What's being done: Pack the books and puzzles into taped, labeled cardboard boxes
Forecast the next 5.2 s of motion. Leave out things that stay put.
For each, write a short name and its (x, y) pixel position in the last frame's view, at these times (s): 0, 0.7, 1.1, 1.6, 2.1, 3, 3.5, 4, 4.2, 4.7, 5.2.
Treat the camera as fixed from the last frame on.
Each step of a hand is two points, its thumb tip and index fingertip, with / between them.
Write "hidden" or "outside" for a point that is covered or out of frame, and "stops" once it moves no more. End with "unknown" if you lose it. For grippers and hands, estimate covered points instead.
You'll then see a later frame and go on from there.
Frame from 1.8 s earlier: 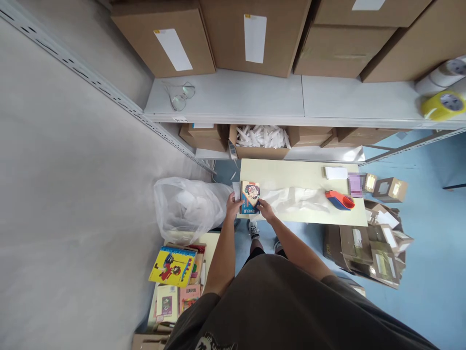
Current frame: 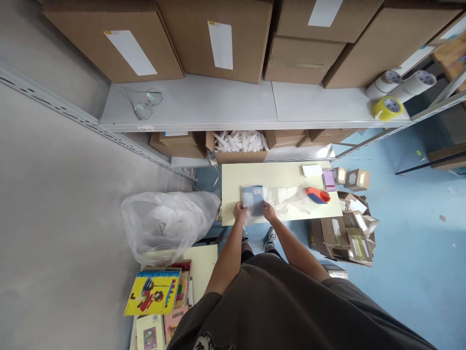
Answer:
small blue illustrated book: (253, 200) (252, 193) (264, 195) (264, 196) (258, 195) (274, 198) (235, 180) stops
translucent white wrapping sheet: (279, 201) (270, 197) (272, 198) (271, 196) (258, 197) (274, 199) (235, 182) stops
left hand: (247, 208)/(244, 203) (255, 202)/(249, 197) (272, 200)/(269, 199) (257, 207)/(253, 204) (253, 205)/(250, 202) (265, 198)/(264, 198) unknown
right hand: (261, 208)/(260, 202) (258, 199)/(255, 198) (284, 193)/(277, 192) (273, 200)/(270, 200) (270, 195)/(264, 194) (285, 200)/(281, 199) (245, 180)/(242, 180) (246, 180)/(245, 175) (258, 182)/(252, 175) (281, 193)/(269, 184) (218, 289)/(205, 266)

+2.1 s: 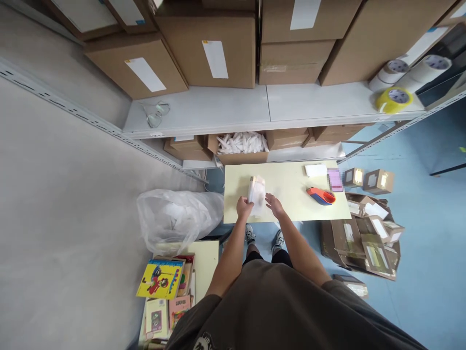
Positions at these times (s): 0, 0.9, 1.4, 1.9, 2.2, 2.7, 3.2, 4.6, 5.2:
small blue illustrated book: (257, 194) (274, 197) (235, 180) stops
translucent white wrapping sheet: (257, 196) (274, 199) (235, 181) stops
left hand: (252, 204)/(249, 201) (264, 198)/(264, 197) unknown
right hand: (269, 194)/(264, 193) (285, 200)/(281, 199) (245, 179)/(242, 180) (243, 180)/(244, 175) (251, 181)/(249, 174) (271, 191)/(262, 182) (206, 277)/(199, 256) outside outside

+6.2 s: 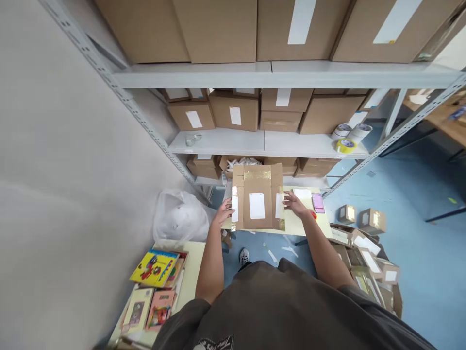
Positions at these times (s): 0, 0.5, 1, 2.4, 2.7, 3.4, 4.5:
small cardboard box with white labels: (257, 197) (254, 193) (269, 195) (266, 204) (265, 205) (266, 203) hidden
orange and blue tape dispenser: (313, 214) (313, 214) (313, 214) (313, 214) (313, 214) (313, 214) (302, 212)
left hand: (235, 211)/(233, 199) (253, 200)/(250, 192) unknown
right hand: (283, 202)/(282, 193) (270, 214)/(270, 200) (288, 209)/(284, 203) (279, 202)/(279, 205) (280, 206)/(281, 203) (278, 207)/(282, 204) (302, 213)/(304, 212)

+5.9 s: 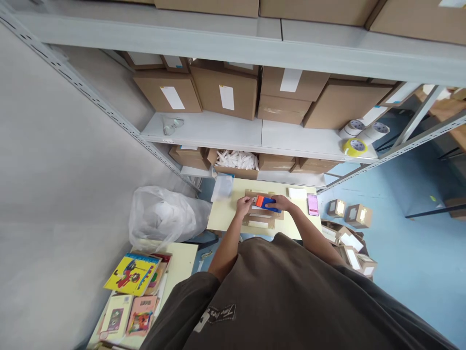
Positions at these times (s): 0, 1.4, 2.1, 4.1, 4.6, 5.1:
small cardboard box with white labels: (261, 211) (262, 210) (263, 208) (264, 189) (266, 196) (269, 198)
orange and blue tape dispenser: (267, 203) (272, 202) (307, 209) (303, 222) stops
left hand: (253, 198)/(252, 202) (248, 196)/(248, 198) (250, 197)/(250, 200) (248, 193)/(245, 189) (255, 203)/(251, 194) (248, 206)/(244, 195)
right hand: (265, 206)/(272, 206) (270, 206)/(274, 202) (305, 212)/(312, 211) unknown

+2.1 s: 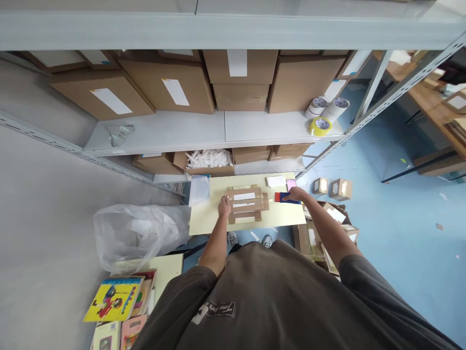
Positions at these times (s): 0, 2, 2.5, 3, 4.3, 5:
small cardboard box with white labels: (245, 203) (242, 185) (246, 191) (249, 192) (240, 195) (252, 193)
orange and blue tape dispenser: (285, 197) (283, 210) stops
left hand: (227, 197)/(228, 199) (223, 193)/(220, 189) (233, 201)/(228, 193) (226, 206)/(221, 195) (235, 207)/(232, 203) (209, 192)/(207, 188)

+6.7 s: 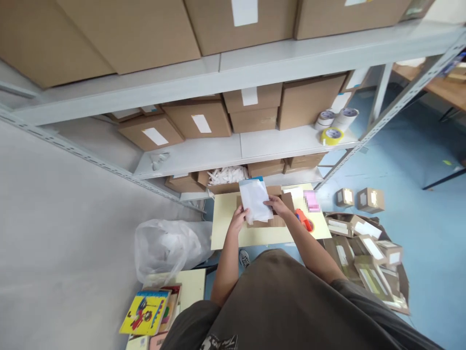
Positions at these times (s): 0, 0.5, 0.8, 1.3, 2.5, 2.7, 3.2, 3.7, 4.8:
small blue illustrated book: (256, 199) (267, 195) (260, 204) (260, 213) (261, 208) (261, 208) (261, 208) hidden hidden
translucent white wrapping sheet: (256, 201) (268, 197) (261, 205) (260, 213) (261, 209) (261, 209) (261, 209) hidden hidden
small cardboard box with white labels: (275, 210) (266, 213) (265, 210) (265, 210) (264, 208) (264, 208) (258, 209) (257, 210) hidden
left hand: (250, 207)/(249, 204) (254, 204)/(244, 194) (254, 211)/(251, 199) (254, 215)/(259, 213) (253, 231)/(252, 213) (254, 230)/(252, 215) (246, 218)/(243, 218) (244, 207)/(243, 194) unknown
right hand: (263, 203)/(261, 199) (275, 198)/(273, 192) (273, 205)/(267, 200) (270, 216)/(266, 215) (275, 218)/(275, 211) (274, 227)/(274, 217) (274, 219)/(278, 217) (274, 218)/(283, 205) (313, 219)/(310, 210)

